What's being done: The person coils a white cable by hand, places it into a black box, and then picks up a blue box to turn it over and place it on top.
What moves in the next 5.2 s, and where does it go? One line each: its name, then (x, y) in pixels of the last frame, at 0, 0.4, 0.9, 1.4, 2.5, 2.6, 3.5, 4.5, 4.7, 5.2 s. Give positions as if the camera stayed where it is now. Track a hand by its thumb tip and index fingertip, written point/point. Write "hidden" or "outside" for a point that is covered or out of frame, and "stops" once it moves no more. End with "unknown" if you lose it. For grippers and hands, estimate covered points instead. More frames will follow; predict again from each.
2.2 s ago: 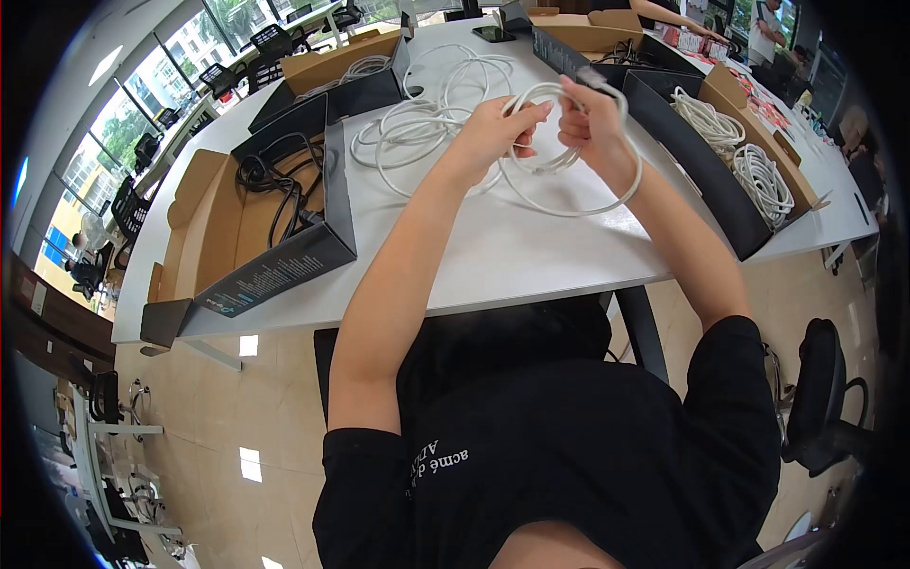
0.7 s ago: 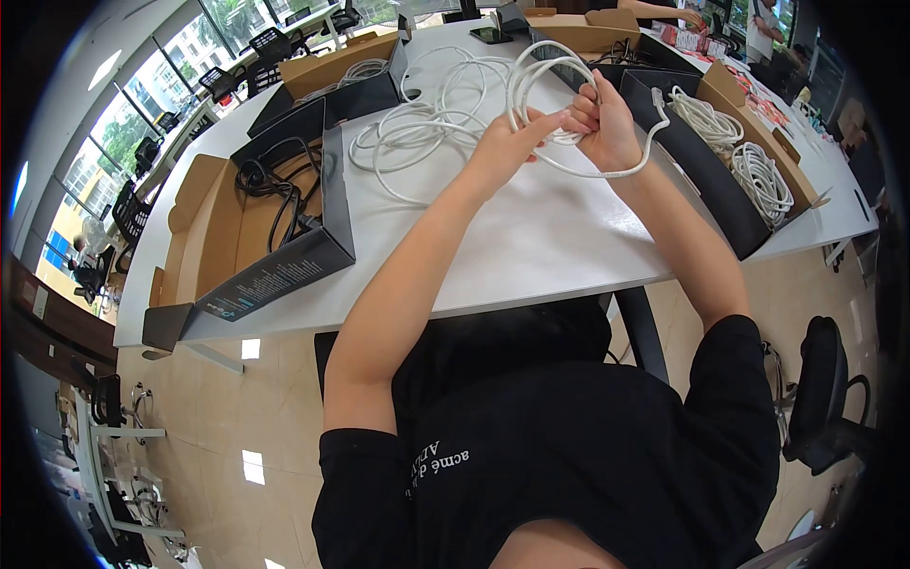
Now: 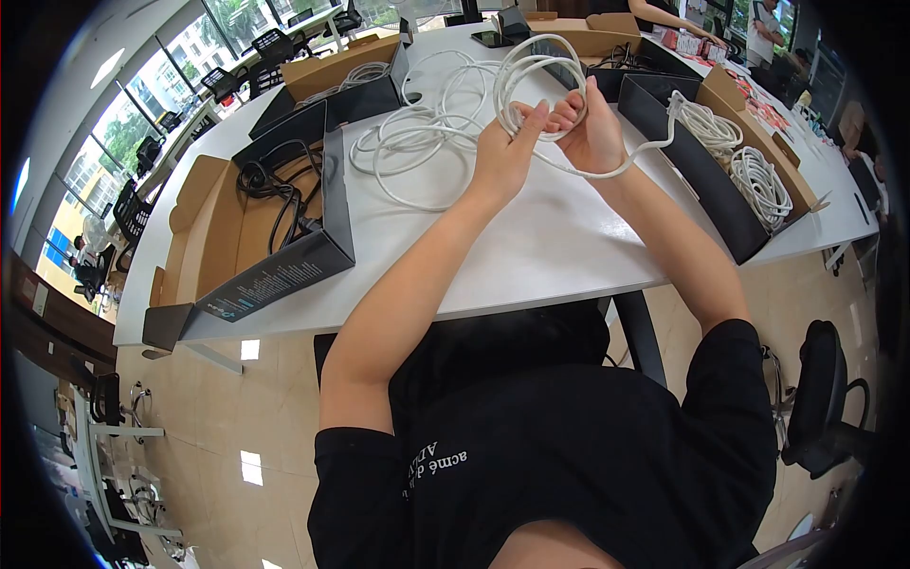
white network cable: (542, 94) (507, 85) (496, 79) (524, 95) (510, 105) (505, 105) (455, 71) (530, 124) (535, 132) (529, 139)
left hand: (544, 105)/(543, 130) (479, 78)/(500, 114) (450, 72)/(479, 106) (467, 72)/(491, 113) (454, 73)/(481, 101) (449, 67)/(474, 98) (386, 58)/(409, 80) (500, 71)/(493, 111) (513, 75)/(511, 120) (518, 90)/(501, 109)
right hand: (590, 78)/(578, 104) (551, 97)/(526, 115) (550, 102)/(526, 99) (555, 94)/(529, 110) (555, 91)/(541, 114) (554, 92)/(536, 116) (581, 81)/(559, 98) (571, 75)/(536, 97) (566, 80)/(532, 114) (545, 104)/(518, 121)

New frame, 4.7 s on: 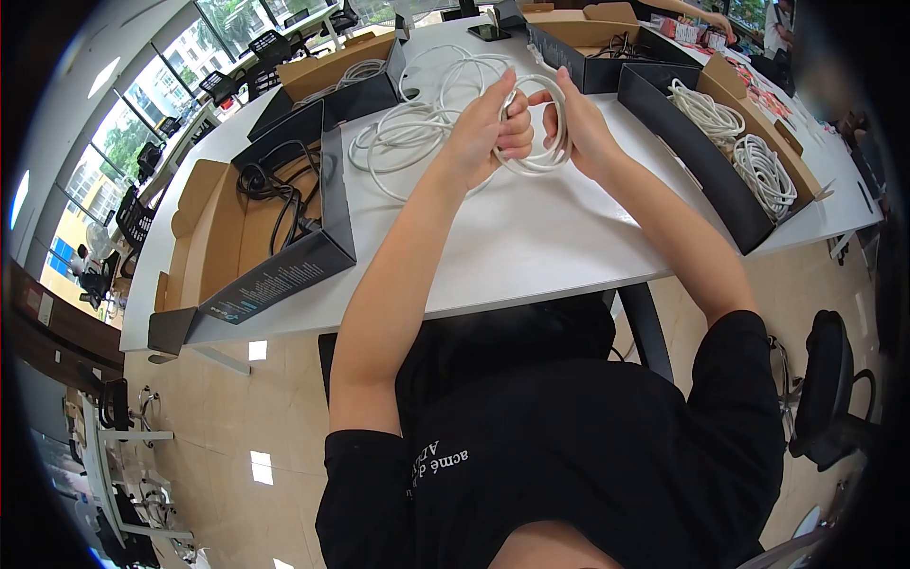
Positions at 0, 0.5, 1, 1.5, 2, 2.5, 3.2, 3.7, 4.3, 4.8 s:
white network cable: (533, 125) (527, 132) (525, 138) (528, 147) (525, 151) (520, 166) (546, 154) (527, 157) (534, 156) (531, 149)
left hand: (508, 68)/(508, 113) (514, 83)/(498, 102) (507, 87)/(490, 102) (506, 88)/(494, 124) (501, 92)/(494, 132) (518, 115)/(494, 141) (546, 110)/(525, 130) (524, 99)/(498, 115) (532, 102)/(507, 134) (518, 88)/(509, 131)
right hand: (563, 71)/(530, 106) (542, 96)/(516, 115) (541, 88)/(521, 104) (514, 123)/(534, 125) (531, 120)/(537, 104) (531, 101)/(553, 81) (550, 81)/(553, 94) (526, 138)/(520, 133) (535, 134)/(523, 135) (532, 122)/(524, 99)

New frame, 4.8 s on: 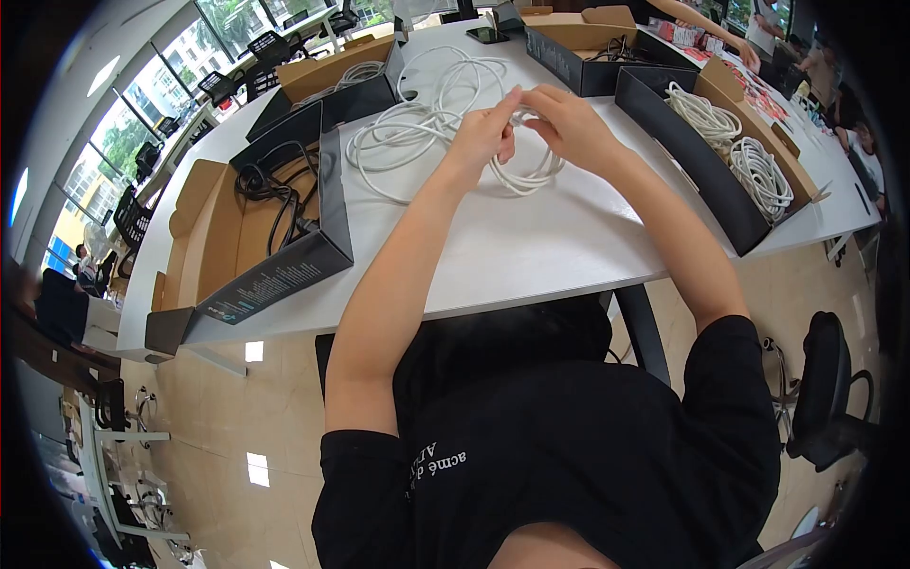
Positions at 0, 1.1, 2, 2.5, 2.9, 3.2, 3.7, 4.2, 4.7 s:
white network cable: (528, 151) (531, 154) (531, 156) (551, 175) (541, 153) (546, 154) (538, 160) (523, 159) (512, 150)
left hand: (515, 90)/(506, 133) (518, 86)/(512, 126) (531, 118)/(526, 132) (556, 161)/(529, 160) (563, 147)/(529, 114) (571, 144)/(538, 99) (550, 127)/(509, 133) (502, 91)/(511, 126) (460, 73)/(503, 113)
right hand: (529, 124)/(521, 101) (528, 114)/(544, 115) (546, 93)/(531, 109) (569, 155)/(524, 154) (541, 100)/(548, 137) (539, 87)/(525, 119) (532, 119)/(540, 131) (527, 99)/(532, 123) (532, 111)/(533, 134)

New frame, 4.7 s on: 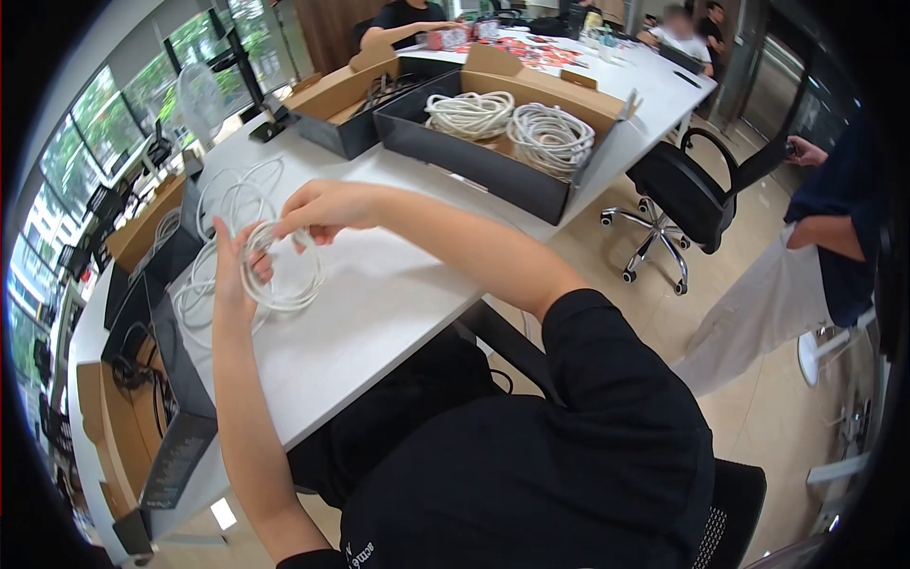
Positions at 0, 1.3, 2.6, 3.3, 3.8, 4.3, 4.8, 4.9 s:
long white network cable: (213, 256) (223, 257) (277, 195) (288, 201) (285, 225) (300, 237) (328, 199) (332, 202)
left hand: (215, 218)/(267, 231) (272, 271)/(242, 264) (148, 269)/(167, 248) (154, 293)/(172, 267) (205, 224)/(172, 207) (212, 232)/(208, 217) (207, 237)/(219, 259) (226, 237)/(239, 252)
right hand: (276, 227)/(291, 243) (297, 269)/(280, 222) (371, 91)/(413, 72) (450, 60)/(473, 57) (340, 115)/(350, 102) (284, 191)/(280, 181) (347, 91)/(349, 113) (326, 111)/(331, 138)

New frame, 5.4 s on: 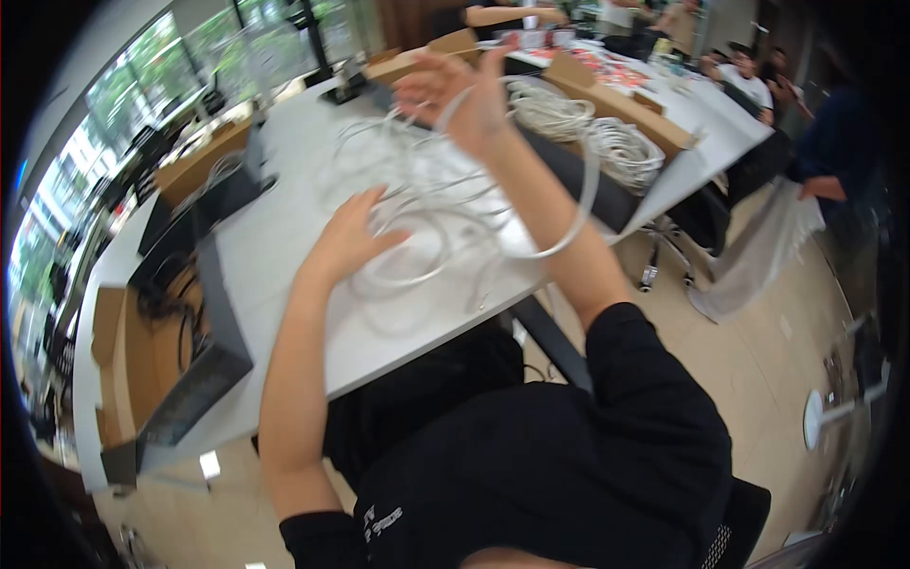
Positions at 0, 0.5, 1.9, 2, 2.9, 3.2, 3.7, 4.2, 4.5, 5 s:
long white network cable: (448, 199) (441, 170) (358, 185) (359, 188) (368, 190) (351, 190) (326, 193) (359, 192) (357, 183) (359, 177)
left hand: (408, 239)/(381, 187) (342, 221)/(327, 216) (231, 164)/(241, 188) (244, 161)/(256, 178) (294, 150)/(330, 143) (274, 156)/(292, 167) (205, 191)/(215, 199) (256, 157)/(278, 187) (217, 168)/(234, 197) (261, 150)/(264, 187)
right hand: (511, 47)/(413, 60) (539, 40)/(436, 53) (446, 68)/(423, 80) (390, 139)/(390, 133) (345, 210)/(379, 206) (345, 217)/(347, 198) (369, 176)/(370, 142) (386, 115)/(381, 121) (448, 78)/(449, 88) (389, 186)/(398, 179)

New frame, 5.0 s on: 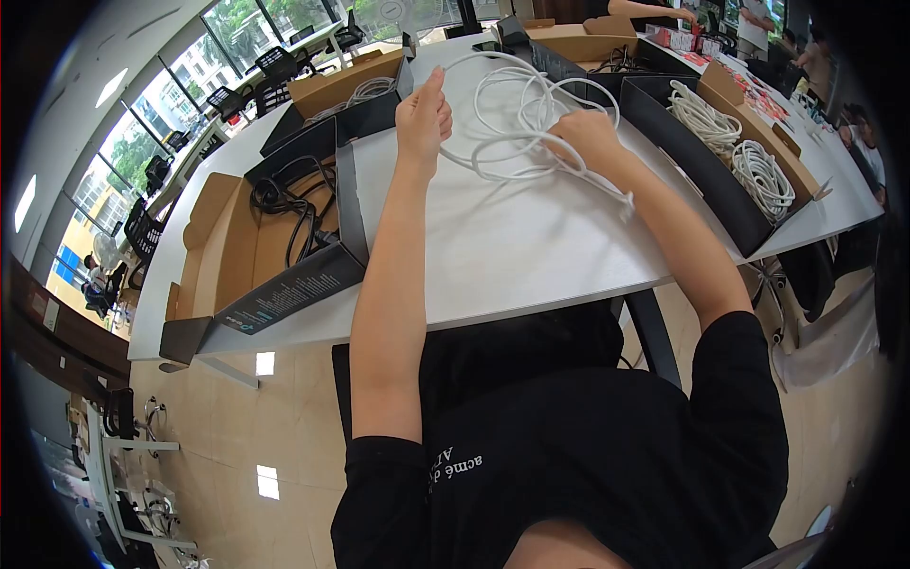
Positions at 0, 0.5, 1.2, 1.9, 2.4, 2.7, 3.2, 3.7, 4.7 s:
long white network cable: (526, 125) (533, 117) (545, 162) (545, 137) (545, 124) (536, 120) (536, 119) (542, 106) (542, 136)
left hand: (438, 72)/(433, 107) (417, 71)/(432, 101) (480, 86)/(488, 124) (474, 71)/(479, 110) (525, 97)/(518, 119) (450, 77)/(482, 113) (447, 68)/(493, 85) (515, 103)/(508, 79) (495, 91)/(484, 124)
right hand: (549, 143)/(557, 140) (558, 121)/(559, 92) (503, 138)/(493, 98) (560, 83)/(561, 75) (599, 55)/(585, 78) (581, 71)/(558, 86) (554, 90)/(539, 92) (544, 99)/(527, 104) (557, 89)/(553, 102)

